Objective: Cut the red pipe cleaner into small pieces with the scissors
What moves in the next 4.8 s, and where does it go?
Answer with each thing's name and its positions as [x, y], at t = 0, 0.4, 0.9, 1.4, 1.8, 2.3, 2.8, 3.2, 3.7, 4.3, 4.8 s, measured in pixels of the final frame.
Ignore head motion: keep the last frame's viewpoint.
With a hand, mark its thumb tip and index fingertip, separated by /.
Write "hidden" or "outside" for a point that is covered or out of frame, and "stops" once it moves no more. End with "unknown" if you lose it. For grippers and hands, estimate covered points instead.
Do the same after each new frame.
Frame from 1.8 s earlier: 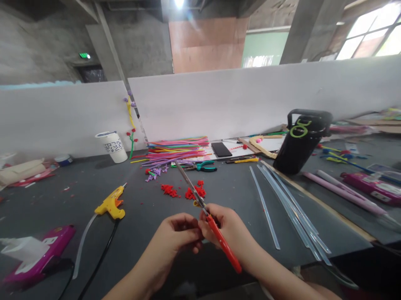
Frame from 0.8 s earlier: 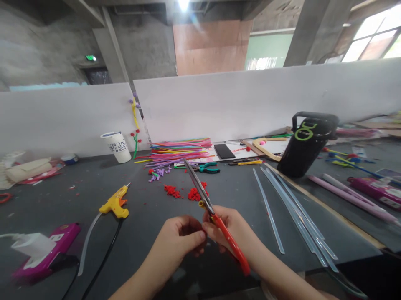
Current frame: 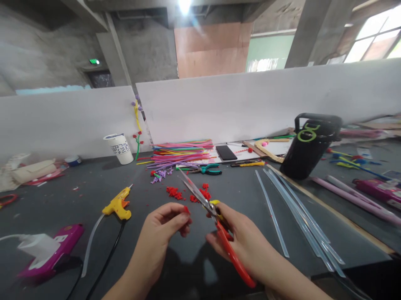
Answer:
scissors with red and yellow handles: [215, 214] [213, 227] [210, 229] [209, 229] [208, 228] [207, 228] [223, 207] [217, 215] [214, 218] [211, 228] [210, 227]
short red pipe cleaner piece: [186, 211] [182, 209] [178, 208] [178, 207] [177, 207] [175, 205] [207, 229] [211, 238] [207, 231] [183, 213] [180, 208]
left hand: [189, 214]/[188, 215] [180, 212]/[179, 214] [178, 214]/[180, 216] [179, 214]/[180, 218] [178, 213]/[179, 216] [176, 214]/[175, 215] [210, 233]/[207, 238] [213, 240]/[213, 241] [206, 239]/[209, 243] [181, 216]/[183, 215] [181, 214]/[184, 216]
right hand: [211, 235]/[217, 229] [213, 244]/[220, 239] [213, 246]/[220, 244] [212, 245]/[219, 243] [211, 246]/[218, 244] [212, 245]/[220, 248] [209, 223]/[211, 228] [215, 235]/[217, 234] [210, 233]/[216, 235] [209, 249]/[218, 238] [208, 246]/[219, 238]

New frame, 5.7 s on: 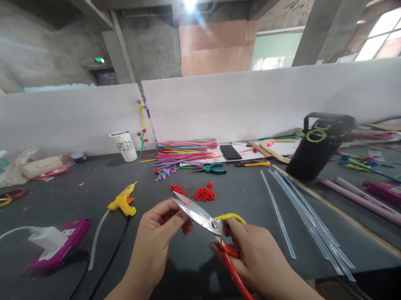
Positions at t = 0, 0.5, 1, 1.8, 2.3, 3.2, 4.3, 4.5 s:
scissors with red and yellow handles: [215, 226] [225, 219] [229, 216] [228, 217] [216, 224] [215, 226] [233, 208] [228, 216]
short red pipe cleaner piece: [185, 208] [197, 214] [220, 242] [211, 226] [188, 207] [187, 207] [214, 232] [218, 240]
left hand: [187, 212]/[189, 213] [199, 218]/[199, 220] [222, 238]/[224, 248] [215, 232]/[213, 235] [190, 214]/[189, 214] [190, 214]/[191, 213] [217, 237]/[214, 239] [222, 245]/[219, 248]
right hand: [215, 242]/[226, 241] [218, 233]/[228, 241] [221, 236]/[223, 238] [216, 232]/[225, 233] [211, 252]/[223, 234] [209, 248]/[223, 238] [219, 226]/[218, 231] [218, 233]/[223, 238]

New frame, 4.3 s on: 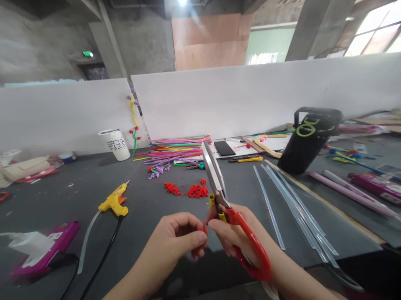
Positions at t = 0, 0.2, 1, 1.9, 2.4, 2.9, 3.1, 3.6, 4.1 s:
scissors with red and yellow handles: [224, 204] [219, 212] [222, 203] [205, 218] stops
short red pipe cleaner piece: [205, 229] [209, 237] [206, 228] [177, 202] stops
left hand: [207, 234]/[204, 237] [212, 242]/[210, 245] [207, 232]/[205, 235] [181, 210]/[180, 210] [176, 205]/[177, 204] [176, 208]/[180, 211] stops
right hand: [210, 223]/[209, 227] [209, 230]/[213, 234] [210, 219]/[216, 224] [201, 242]/[212, 227] [204, 238]/[215, 230] [205, 237]/[216, 230] [205, 236]/[216, 231] [203, 238]/[215, 231] [203, 240]/[215, 234]

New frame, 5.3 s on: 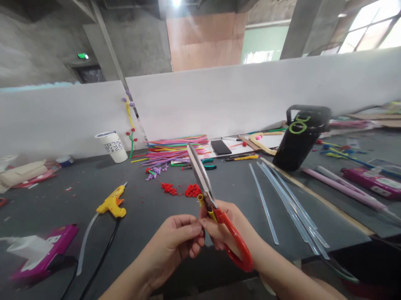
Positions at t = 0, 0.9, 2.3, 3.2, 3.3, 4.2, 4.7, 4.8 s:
scissors with red and yellow handles: [212, 207] [211, 200] [222, 185] [223, 186] [222, 186] [217, 191] [208, 199] [208, 202]
short red pipe cleaner piece: [202, 223] [198, 220] [155, 196] hidden hidden hidden hidden hidden
short red pipe cleaner piece: hidden hidden hidden hidden hidden [191, 193] [197, 216] [199, 219]
left hand: [203, 226]/[202, 238] [198, 223]/[198, 227] [166, 195]/[165, 201] [187, 192]/[188, 194] [191, 189]/[191, 187] [188, 191]/[187, 191] [195, 218]/[197, 220] [198, 223]/[199, 225]
right hand: [202, 222]/[204, 223] [200, 215]/[203, 220] [210, 196]/[216, 204] [212, 195]/[216, 202] [212, 195]/[216, 203] [207, 200]/[210, 205] [201, 215]/[202, 217] [200, 218]/[203, 219]

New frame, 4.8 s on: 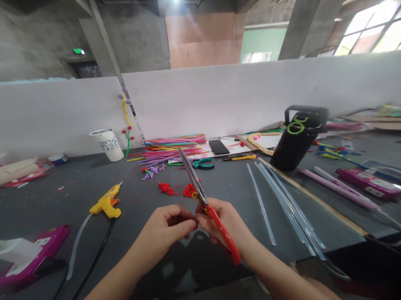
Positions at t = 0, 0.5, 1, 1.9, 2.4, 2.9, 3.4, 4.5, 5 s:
scissors with red and yellow handles: [205, 203] [205, 210] [200, 214] [199, 217] [198, 218] [206, 215] [212, 207] [199, 216] [199, 216]
short red pipe cleaner piece: [195, 221] [196, 224] [174, 208] [165, 200] [166, 201] [176, 206] [200, 232] [168, 201] [166, 201]
left hand: [194, 224]/[196, 227] [201, 230]/[200, 230] [172, 206]/[171, 205] [172, 206]/[172, 206] [168, 206]/[169, 203] [181, 210]/[180, 214] [202, 236]/[202, 237] [172, 208]/[174, 207] [171, 207]/[172, 206]
right hand: [197, 219]/[199, 221] [199, 220]/[203, 224] [197, 237]/[203, 226] [197, 237]/[206, 227] [196, 236]/[207, 230] [200, 223]/[207, 231] [201, 224]/[203, 226] [198, 235]/[207, 225] [198, 232]/[208, 224]

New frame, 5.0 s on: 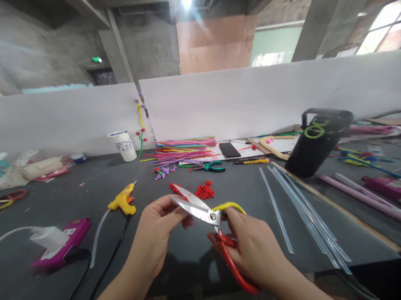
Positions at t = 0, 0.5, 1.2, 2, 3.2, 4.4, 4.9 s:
scissors with red and yellow handles: [214, 217] [213, 217] [218, 216] [222, 213] [215, 218] [213, 218] [229, 202]
short red pipe cleaner piece: [185, 200] [184, 200] [189, 202] [214, 225] [186, 202] [187, 204] [212, 225]
left hand: [189, 206]/[190, 205] [190, 207]/[191, 205] [192, 206]/[192, 211] [215, 227]/[218, 234] [190, 208]/[191, 206] [188, 208]/[189, 206] [217, 231]/[216, 236]
right hand: [214, 233]/[223, 226] [213, 231]/[223, 227] [214, 230]/[226, 235] [220, 229]/[220, 228] [218, 232]/[225, 229] [217, 232]/[225, 234] [218, 216]/[218, 220]

